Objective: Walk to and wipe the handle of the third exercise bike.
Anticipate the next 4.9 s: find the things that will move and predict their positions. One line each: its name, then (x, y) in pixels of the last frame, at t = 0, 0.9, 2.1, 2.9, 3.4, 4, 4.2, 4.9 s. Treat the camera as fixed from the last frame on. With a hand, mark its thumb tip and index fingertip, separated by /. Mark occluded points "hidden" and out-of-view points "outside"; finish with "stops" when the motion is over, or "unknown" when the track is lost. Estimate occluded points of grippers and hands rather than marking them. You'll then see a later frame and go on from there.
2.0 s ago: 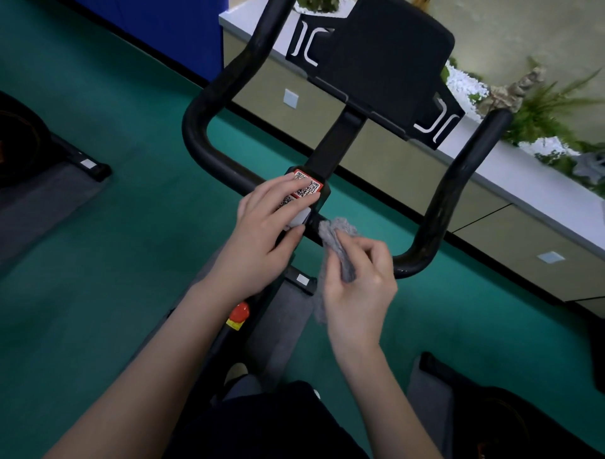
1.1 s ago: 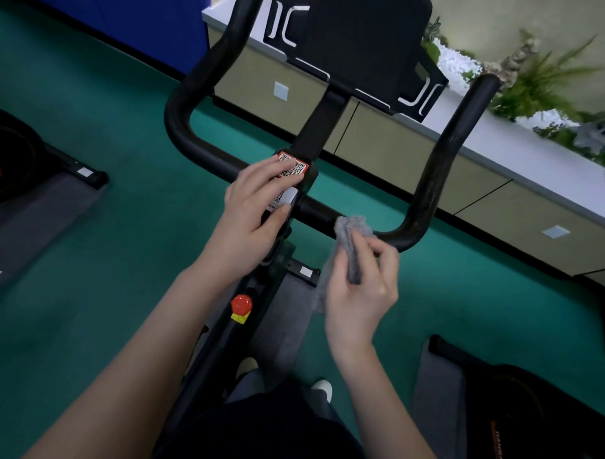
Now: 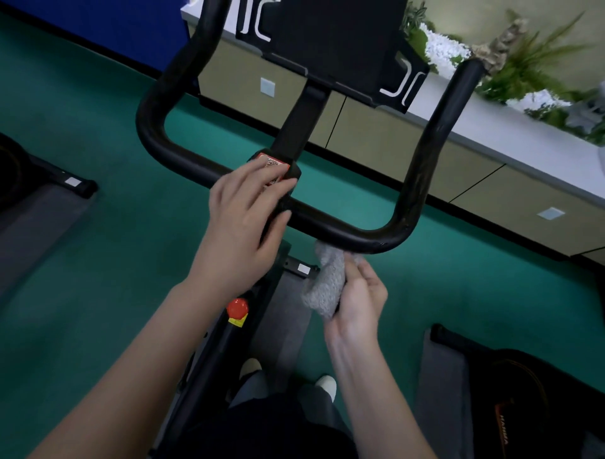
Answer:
gray cleaning cloth: (327, 279) (398, 243) (391, 204) (414, 240) (400, 253) (369, 292) (389, 273) (435, 175)
left hand: (285, 210)/(290, 181) (338, 239)/(335, 216) (338, 240)/(330, 220) (392, 245)/(373, 221) (390, 245)/(376, 227) (394, 244)/(381, 226) (396, 245)/(382, 225) (407, 237)/(388, 221)
right hand: (341, 254)/(337, 255) (402, 239)/(403, 226) (400, 193)/(392, 198) (430, 240)/(430, 231) (419, 239)/(415, 233) (370, 252)/(368, 242) (386, 237)/(383, 231) (438, 166)/(435, 156)

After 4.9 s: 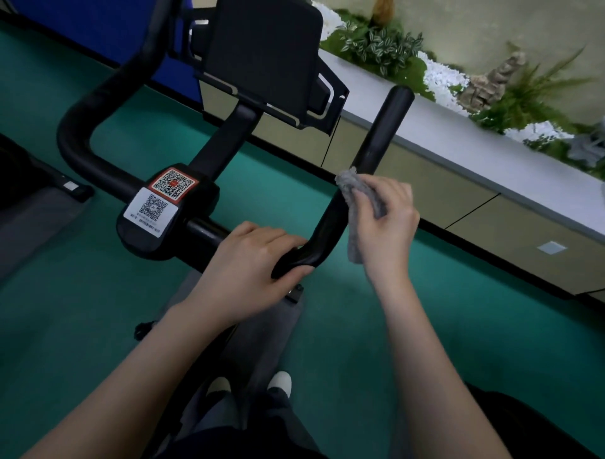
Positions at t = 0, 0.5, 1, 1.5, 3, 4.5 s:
gray cleaning cloth: (354, 201) (335, 192) (331, 208) (332, 185) (350, 233) (351, 132)
left hand: (312, 264)/(303, 245) (314, 265)/(306, 245) (312, 264)/(309, 250) (311, 265)/(304, 251) (343, 214)/(345, 183) (356, 189)/(350, 171)
right hand: (357, 191)/(354, 181) (337, 182)/(327, 179) (302, 204)/(297, 198) (330, 172)/(325, 176) (351, 202)/(346, 193) (356, 124)/(351, 132)

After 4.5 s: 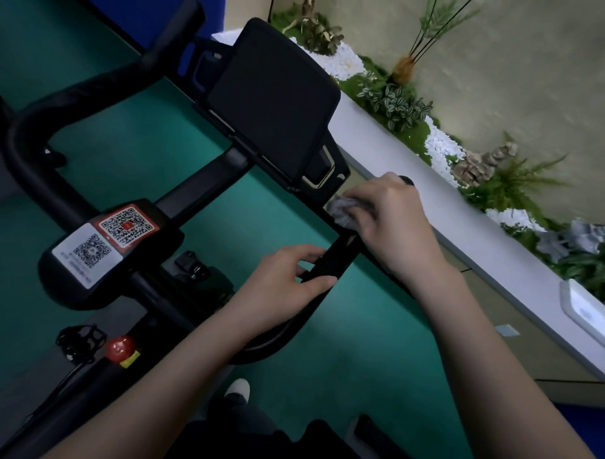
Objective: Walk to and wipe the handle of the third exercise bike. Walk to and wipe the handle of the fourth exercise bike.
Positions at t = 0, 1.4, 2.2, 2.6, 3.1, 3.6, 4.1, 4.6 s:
gray cleaning cloth: (344, 210) (412, 167) (406, 205) (361, 267) (373, 251) (341, 336) (365, 405) outside
left hand: (334, 274)/(333, 249) (365, 246)/(367, 206) (360, 246)/(370, 210) (356, 250)/(379, 210) (343, 259)/(357, 225) (334, 272)/(338, 240) (340, 328)/(349, 289) outside/(427, 417)
right hand: (351, 204)/(344, 209) (419, 153)/(414, 142) (407, 178)/(405, 175) (371, 231)/(369, 229) (388, 241)/(400, 233) (351, 319)/(356, 315) (378, 387)/(382, 382) outside

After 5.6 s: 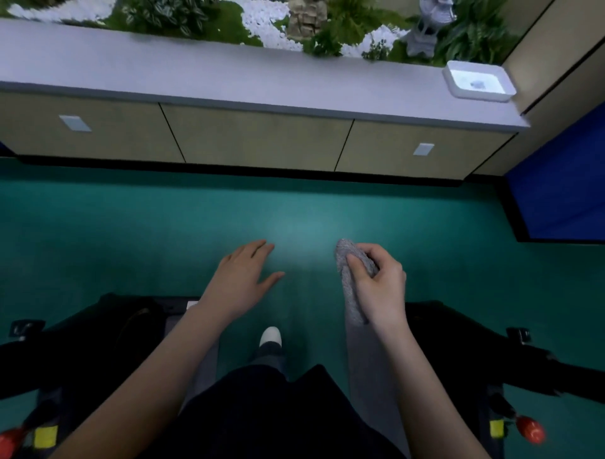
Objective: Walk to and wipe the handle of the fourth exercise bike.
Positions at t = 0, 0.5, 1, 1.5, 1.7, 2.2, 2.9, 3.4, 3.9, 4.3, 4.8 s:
gray cleaning cloth: (350, 273) (318, 188) (323, 113) (255, 75) (207, 52) (97, 31) outside outside outside outside outside
left hand: (282, 271)/(270, 241) (248, 209)/(232, 191) (274, 142)/(250, 132) (211, 107)/(189, 103) (163, 83)/(142, 82) (74, 82)/(53, 92) outside outside outside outside outside
right hand: (350, 256)/(348, 252) (315, 175)/(311, 169) (318, 102)/(313, 97) (249, 66)/(244, 61) (198, 43)/(191, 38) (84, 24)/(76, 19) outside outside outside outside outside

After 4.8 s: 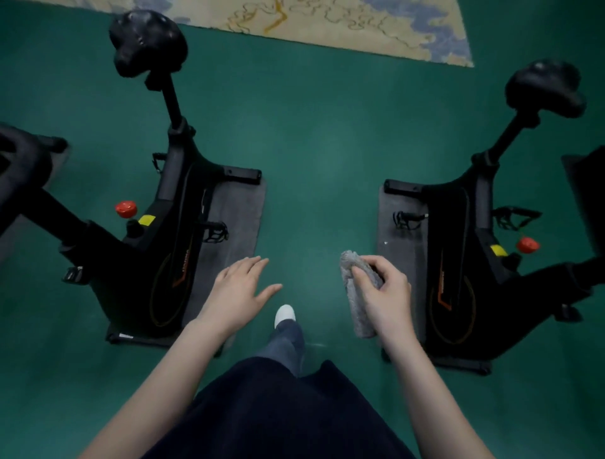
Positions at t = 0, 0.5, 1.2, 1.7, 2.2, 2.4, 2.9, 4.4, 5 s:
gray cleaning cloth: (355, 289) (306, 166) (206, 102) (116, 110) outside outside outside outside outside
left hand: (279, 282)/(266, 254) (246, 184)/(227, 171) (184, 159)/(152, 176) (132, 194)/(109, 253) outside outside outside outside outside
right hand: (354, 269)/(352, 266) (300, 152)/(297, 147) (189, 97)/(184, 95) (92, 110)/(82, 104) outside outside outside outside outside

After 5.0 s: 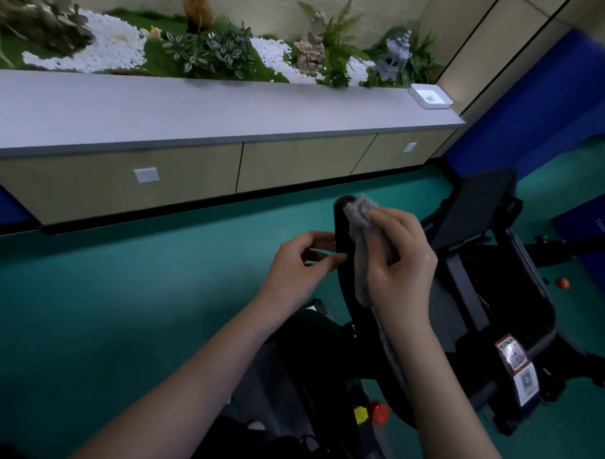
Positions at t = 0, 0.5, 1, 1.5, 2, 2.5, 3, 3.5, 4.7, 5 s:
gray cleaning cloth: (361, 241) (344, 247) (323, 236) (317, 256) (325, 276) (390, 285) (369, 279) (378, 307) (389, 335) (382, 325)
left hand: (342, 256)/(342, 239) (353, 267)/(345, 265) (358, 278)/(345, 273) (351, 282)/(345, 280) (350, 281)/(346, 279) (339, 272)/(343, 261) (353, 270)/(350, 252) (351, 271)/(346, 252) (357, 299)/(364, 272) (362, 308)/(366, 286)
right hand: (373, 228)/(366, 214) (354, 248)/(342, 245) (317, 230)/(313, 235) (312, 252)/(307, 248) (329, 261)/(317, 263) (398, 277)/(386, 265) (378, 265)/(368, 261) (356, 269)/(345, 264) (402, 342)/(387, 332) (392, 334)/(382, 319)

